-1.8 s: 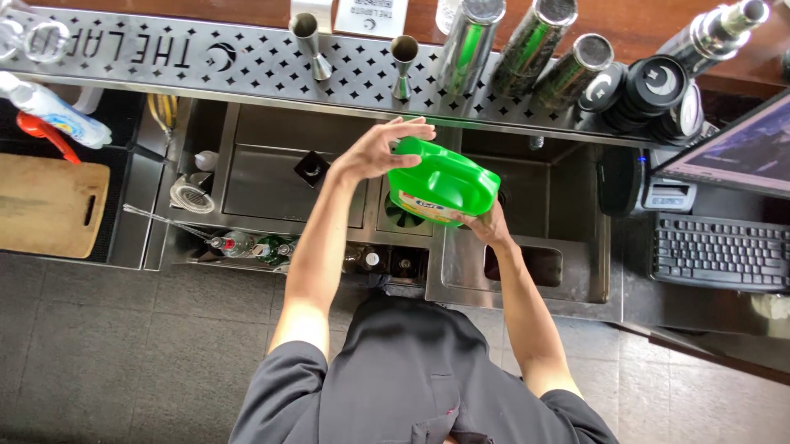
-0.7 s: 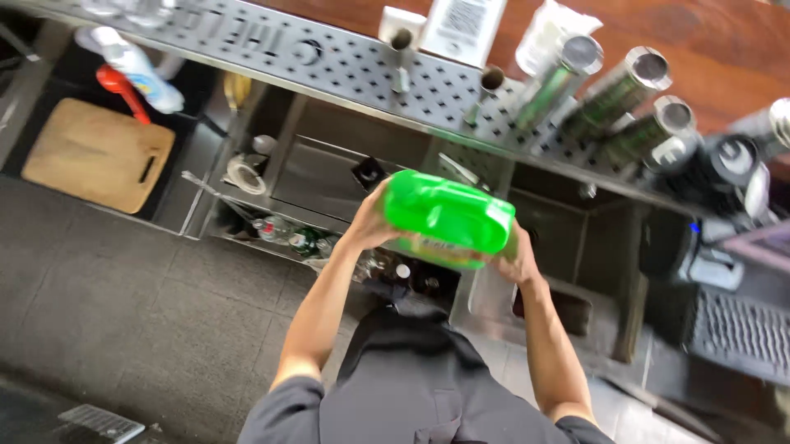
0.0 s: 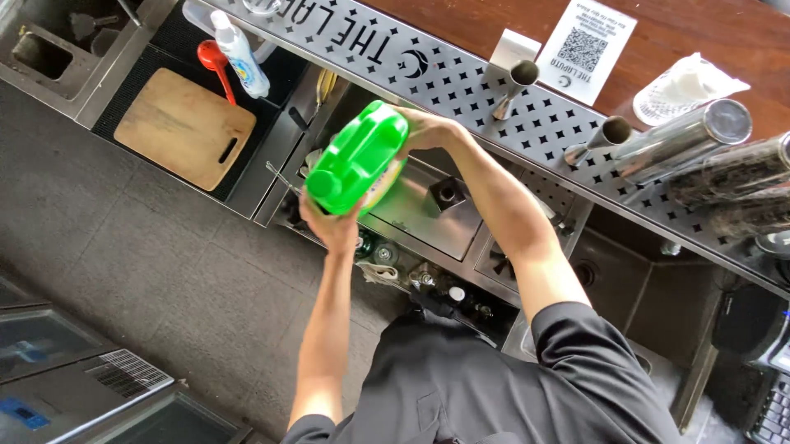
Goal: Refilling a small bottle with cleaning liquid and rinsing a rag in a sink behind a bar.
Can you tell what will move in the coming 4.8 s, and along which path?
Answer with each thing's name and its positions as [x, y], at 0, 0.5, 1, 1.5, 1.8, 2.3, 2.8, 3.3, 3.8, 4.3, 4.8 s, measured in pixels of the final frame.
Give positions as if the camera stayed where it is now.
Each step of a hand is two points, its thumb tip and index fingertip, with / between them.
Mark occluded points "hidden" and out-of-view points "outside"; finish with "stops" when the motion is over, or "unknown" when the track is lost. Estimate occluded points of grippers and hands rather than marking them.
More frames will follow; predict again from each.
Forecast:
small dark square bottle: [448, 194] [448, 194] [439, 192] [540, 233] [640, 288] [639, 266] [634, 263] [631, 263] [633, 263] [635, 262] [640, 261]
left hand: [366, 193]/[315, 178] [389, 220]/[353, 210] [451, 209]/[427, 173] [549, 258]/[535, 223] [640, 307]/[634, 271] [641, 281]/[629, 248] [635, 273]/[626, 247] [630, 271]/[624, 248] [636, 274]/[625, 245] [635, 270]/[626, 243] [644, 270]/[630, 234]
right hand: [396, 162]/[369, 119] [466, 179]/[461, 169] [539, 225]/[555, 205] [562, 238]/[584, 223] [697, 273]/[689, 269] [687, 246]/[678, 239] [681, 250]/[677, 255] [653, 255]/[653, 254] [669, 253]/[669, 258] stops

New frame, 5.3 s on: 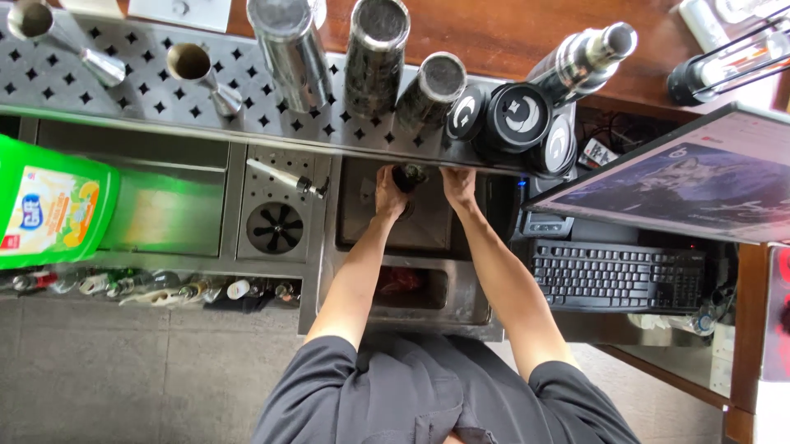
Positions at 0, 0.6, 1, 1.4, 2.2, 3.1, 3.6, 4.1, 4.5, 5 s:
small dark square bottle: [409, 176] [380, 202] [337, 234] [352, 212] [367, 215] [362, 205] [354, 201] [351, 214] [308, 205] [280, 170]
dispenser pump with white tube: [288, 179] [288, 179] [282, 167] [348, 190] [371, 228] [369, 195] [358, 191] [355, 208] [308, 198] [273, 160]
left hand: [414, 188]/[397, 164] [389, 216]/[365, 195] [381, 227]/[359, 201] [365, 226]/[339, 198] [378, 236]/[366, 201] [371, 228]/[355, 189] [367, 223]/[345, 187] [361, 230]/[342, 195] [323, 210]/[300, 191] [305, 174]/[270, 165]
right hand: [444, 161]/[447, 170] [398, 171]/[396, 165] [303, 188]/[305, 170] [370, 213]/[377, 179] [366, 232]/[390, 215] [388, 226]/[402, 201] [372, 241]/[392, 209] [349, 218]/[360, 195] [307, 208]/[316, 193] [280, 173]/[283, 158]

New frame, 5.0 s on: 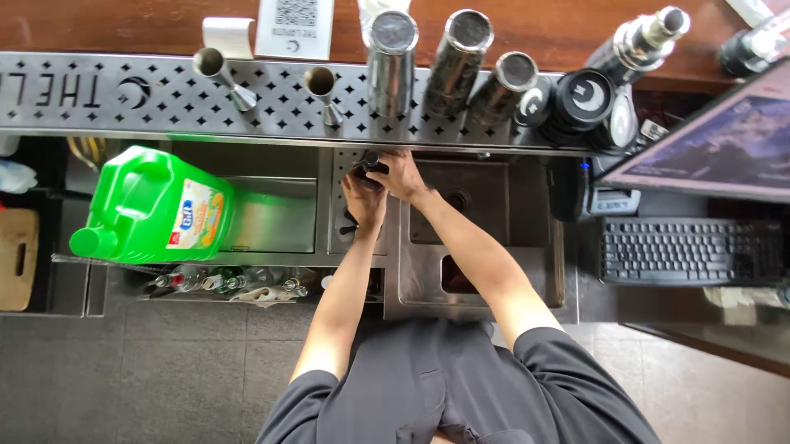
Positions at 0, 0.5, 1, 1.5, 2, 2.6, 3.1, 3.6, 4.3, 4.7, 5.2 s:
left hand: [388, 176]/[358, 170] [383, 187]/[359, 159] [352, 187]/[348, 178] [381, 178]/[362, 163] [369, 190]/[354, 177] [586, 301]/[593, 294] outside outside outside outside outside
right hand: [370, 175]/[372, 162] [370, 177]/[362, 157] [413, 188]/[411, 177] [368, 157]/[371, 160] [404, 176]/[396, 159] [601, 312]/[604, 302] outside outside outside outside outside

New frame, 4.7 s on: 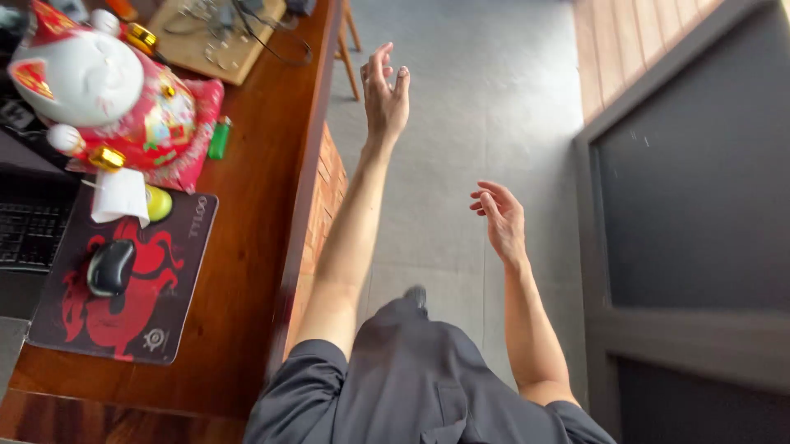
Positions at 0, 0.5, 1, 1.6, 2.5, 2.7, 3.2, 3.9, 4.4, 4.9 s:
dark gray rag: [300, 6] outside [381, 51] outside outside outside outside outside outside outside
left hand: [399, 66]/[384, 45] outside [368, 66]/[352, 58] outside outside outside outside outside outside outside
right hand: [483, 192]/[478, 181] [440, 64]/[430, 65] [392, 51]/[379, 56] outside outside outside outside outside outside outside

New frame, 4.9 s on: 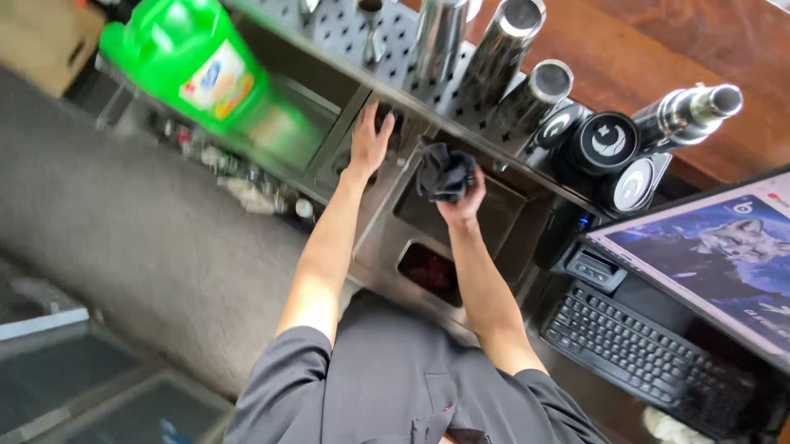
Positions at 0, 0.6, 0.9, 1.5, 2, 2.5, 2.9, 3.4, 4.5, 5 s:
small dark square bottle: [388, 121] [435, 183] [434, 200] [427, 210] stops
dark gray rag: [444, 173] [464, 189] [454, 197] [450, 215] stops
left hand: [390, 116]/[376, 99] [445, 173]/[435, 159] [441, 191]/[434, 188] [439, 205]/[433, 193] [436, 202]/[431, 193] [439, 205]/[429, 197] [439, 205]/[428, 198] [433, 202]/[429, 198] [433, 202]/[424, 191] [431, 205]/[429, 191]
right hand: [479, 163]/[459, 150] [481, 182]/[464, 171] [470, 187]/[456, 183] [468, 203]/[457, 204] [464, 205]/[451, 205] [465, 204]/[455, 204] [467, 203]/[456, 205] [463, 199]/[449, 197] [464, 204]/[452, 200] [468, 204]/[455, 200]

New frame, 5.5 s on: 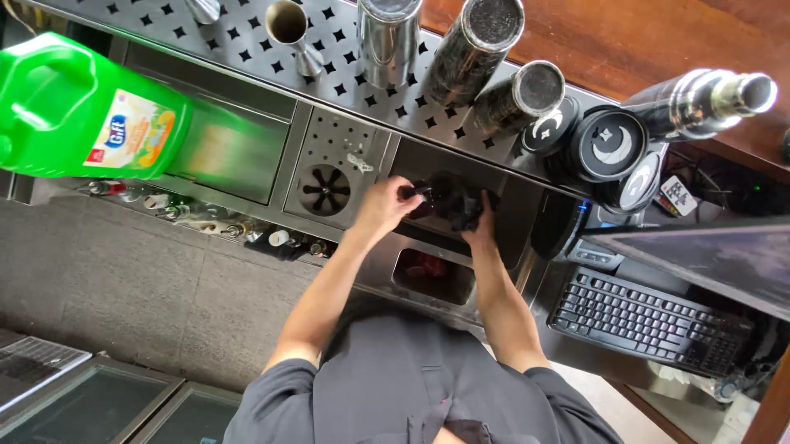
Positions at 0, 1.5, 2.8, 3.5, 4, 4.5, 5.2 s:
small dark square bottle: [417, 200] [357, 160] stops
dispenser pump with white tube: [413, 192] [350, 155] stops
dark gray rag: [460, 205] [454, 202] hidden hidden [422, 205] [457, 202] [437, 193]
left hand: [420, 199]/[409, 192] [440, 177]/[439, 172] [472, 160]/[473, 147] [426, 191]/[442, 190] [415, 179]/[430, 185] [453, 188]/[449, 181] [434, 166]/[448, 177]
right hand: [483, 189]/[464, 183] [486, 188]/[491, 182] [475, 178]/[468, 175] [429, 188]/[428, 192] [438, 206]/[440, 189] [475, 171]/[471, 164] [447, 178]/[449, 168]

